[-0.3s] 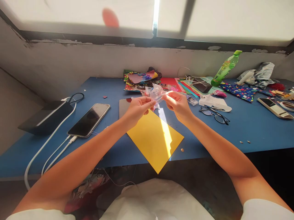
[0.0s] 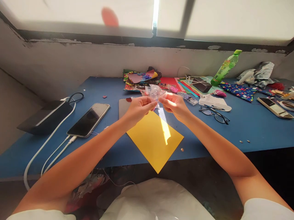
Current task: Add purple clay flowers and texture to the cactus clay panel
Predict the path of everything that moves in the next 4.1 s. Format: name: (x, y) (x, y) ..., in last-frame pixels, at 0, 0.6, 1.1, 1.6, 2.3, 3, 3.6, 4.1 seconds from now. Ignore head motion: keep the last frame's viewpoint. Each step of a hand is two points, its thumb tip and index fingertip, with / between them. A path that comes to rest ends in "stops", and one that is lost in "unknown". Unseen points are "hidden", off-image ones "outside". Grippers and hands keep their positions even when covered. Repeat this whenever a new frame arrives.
small clear plastic bag: (156, 94) (159, 95) (158, 92) (155, 96) (154, 103) (122, 88) (110, 88) (94, 88)
left hand: (161, 103)/(155, 108) (158, 102)/(154, 106) (156, 101)/(152, 102) (158, 102)/(153, 105) (153, 104)/(153, 107) (122, 94)/(122, 92) (123, 94)/(125, 91) (161, 103)/(160, 109)
right hand: (157, 100)/(161, 104) (156, 102)/(160, 104) (159, 96)/(164, 102) (157, 100)/(162, 104) (156, 104)/(161, 106) (161, 89)/(174, 104) (167, 88)/(178, 99) (173, 83)/(158, 91)

